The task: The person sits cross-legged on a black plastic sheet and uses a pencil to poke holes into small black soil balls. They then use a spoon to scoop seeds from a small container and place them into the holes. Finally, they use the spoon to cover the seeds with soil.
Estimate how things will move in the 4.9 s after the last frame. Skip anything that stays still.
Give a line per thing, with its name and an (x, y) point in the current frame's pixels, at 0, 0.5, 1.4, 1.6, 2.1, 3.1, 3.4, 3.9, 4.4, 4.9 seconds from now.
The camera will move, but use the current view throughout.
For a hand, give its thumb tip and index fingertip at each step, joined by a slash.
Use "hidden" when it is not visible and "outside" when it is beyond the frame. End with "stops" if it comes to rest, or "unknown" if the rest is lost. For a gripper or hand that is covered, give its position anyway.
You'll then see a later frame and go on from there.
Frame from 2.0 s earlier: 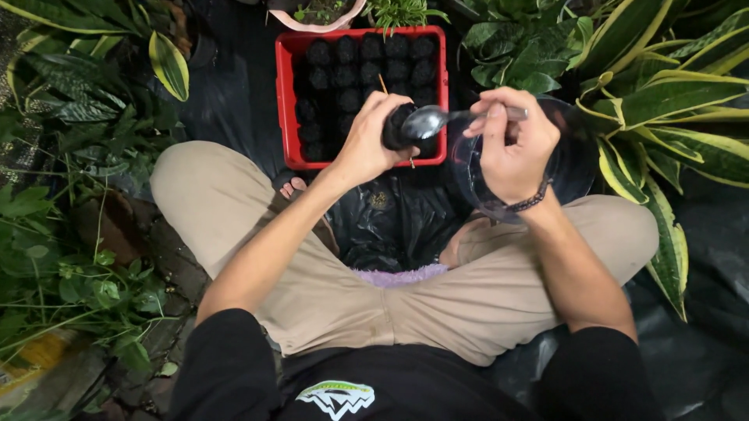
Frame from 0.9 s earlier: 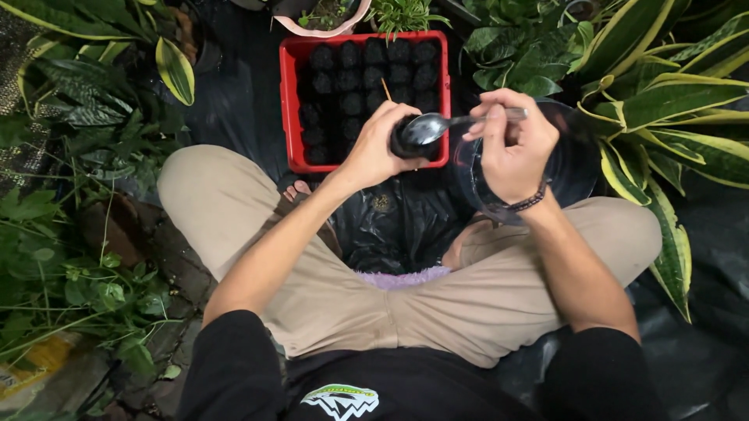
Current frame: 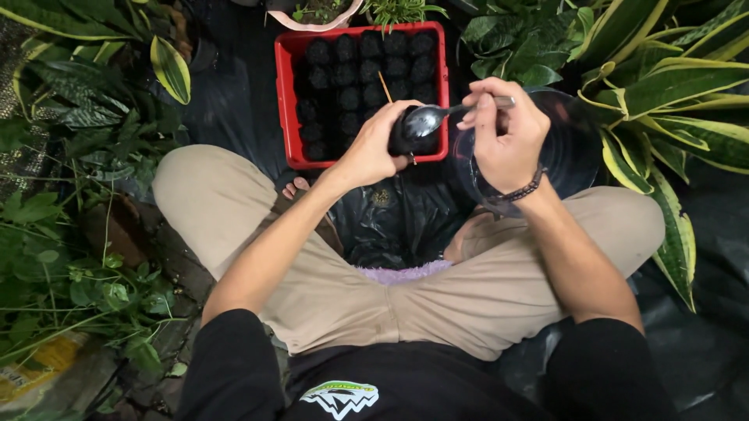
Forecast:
metal spoon: (449, 111) (455, 105) (452, 114) (482, 96) (576, 60) (563, 52) (559, 55) stops
small black soil ball: (407, 131) (411, 129) (414, 134) (412, 130) (365, 99) (325, 146) (326, 144) (327, 149) stops
left hand: (414, 163)/(422, 106) (411, 158)/(420, 107) (419, 165)/(423, 116) (416, 159)/(420, 108) (371, 119)/(357, 81) (321, 153)/(324, 136) (324, 140)/(327, 138) (326, 153)/(325, 144) (329, 154)/(329, 139) (322, 151)/(327, 144)
right hand: (488, 90)/(473, 86) (487, 93)/(482, 80) (484, 101)/(478, 87) (528, 79)/(525, 67) (642, 40)/(639, 27) (618, 38)/(614, 23) (609, 42)/(606, 30) (604, 43)/(600, 32) stops

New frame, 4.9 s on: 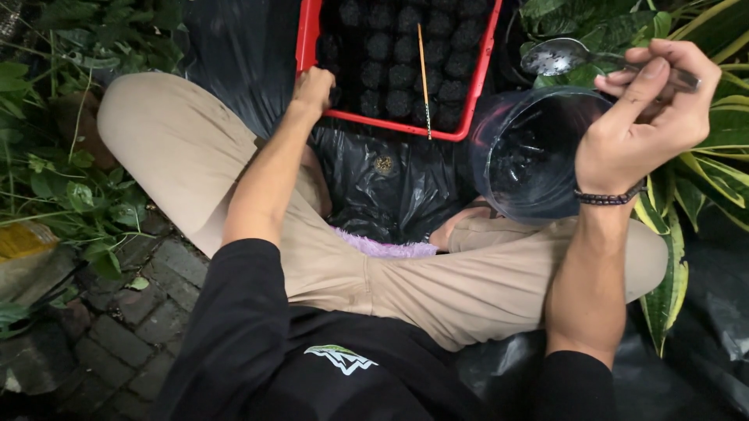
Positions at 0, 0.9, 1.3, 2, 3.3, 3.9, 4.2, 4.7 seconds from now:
metal spoon: (602, 58) (549, 56) (440, 79) (456, 82) hidden hidden (455, 105) (455, 105)
small black soil ball: (331, 96) (315, 99) stops
small black soil ball: hidden hidden (325, 20) (322, 21) (465, 80) (453, 112) (407, 74) outside
left hand: (322, 97)/(330, 91) (332, 25)/(321, 18) (335, 13)/(329, 15) (329, 13)/(326, 15) (442, 59)/(435, 69) (436, 57)/(455, 78) (398, 34)/(420, 64) outside
right hand: (658, 58)/(659, 43) (566, 65)/(553, 59) (464, 89)/(458, 84) (440, 124)/(450, 108) (433, 133)/(497, 63) (427, 131)/(463, 82) (458, 114)/(464, 94) (422, 144)/(427, 132)

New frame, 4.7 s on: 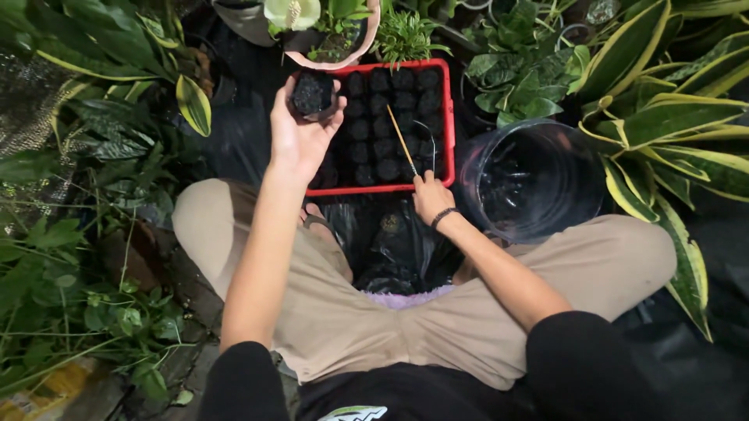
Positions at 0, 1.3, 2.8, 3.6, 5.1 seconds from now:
wooden pencil with patterned end: (404, 145) (513, 110) (489, 179) (461, 190) (469, 196)
small black soil ball: (312, 95) (357, 104) (391, 145) stops
left hand: (288, 81)/(321, 76) (348, 135)/(355, 87) (415, 162)/(401, 118) (396, 168)/(402, 118) (406, 165)/(405, 122)
right hand: (417, 194)/(419, 183) (540, 91)/(553, 92) (477, 168)/(459, 165) (437, 180)/(436, 179) (453, 183)/(442, 184)

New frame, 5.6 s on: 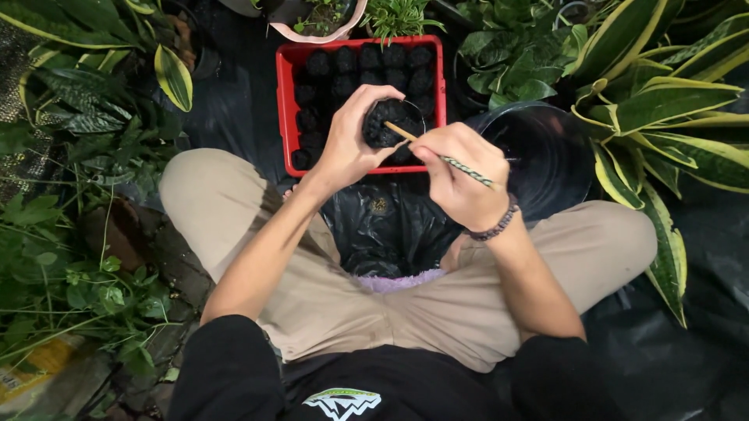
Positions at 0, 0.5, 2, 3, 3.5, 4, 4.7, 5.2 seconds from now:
wooden pencil with patterned end: (438, 153) (440, 154) (462, 137) (442, 154) (451, 145) (449, 148) (450, 149) (444, 149)
left hand: (405, 142)/(401, 97) (406, 143)/(401, 93) (398, 156)/(409, 105) (400, 153)/(409, 107) (397, 150)/(405, 98) (405, 154)/(405, 101) (410, 157)/(412, 106) (399, 147)/(409, 98)
right hand: (419, 145)/(411, 147) (424, 147)/(416, 149) (448, 131)/(434, 135) (420, 146)/(416, 147) (429, 137)/(425, 140) (427, 139)/(422, 143) stops

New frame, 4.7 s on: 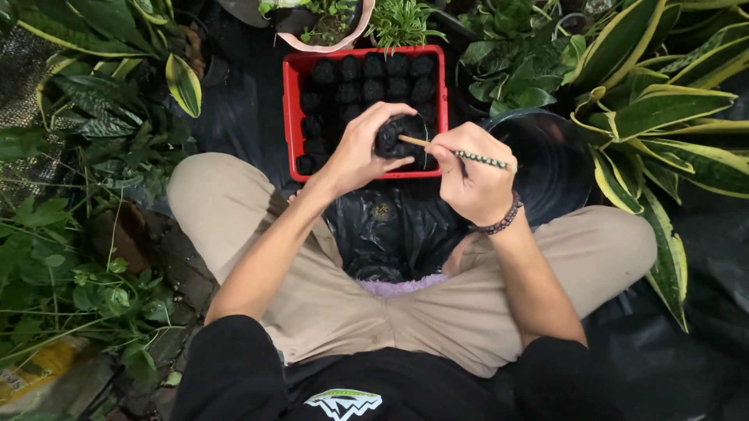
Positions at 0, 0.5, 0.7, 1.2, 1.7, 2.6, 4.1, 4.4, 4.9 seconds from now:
wooden pencil with patterned end: (452, 152) (445, 151) (456, 155) (470, 145) (450, 159) (450, 150) (442, 157) (451, 150) (451, 142)
left hand: (412, 161)/(414, 110) (401, 150)/(411, 102) (399, 148)/(410, 111) (392, 141)/(403, 102) (394, 157)/(412, 118) (405, 171)/(418, 129) (400, 156)/(408, 114) (402, 158)/(409, 113) (397, 161)/(414, 121)
right hand: (433, 141)/(427, 149) (428, 143)/(423, 149) (435, 146)/(428, 153) (455, 140)/(441, 146) (428, 149)/(422, 155) (430, 142)/(426, 149) (424, 153)/(419, 156) (430, 146)/(425, 151) (428, 138)/(427, 145)

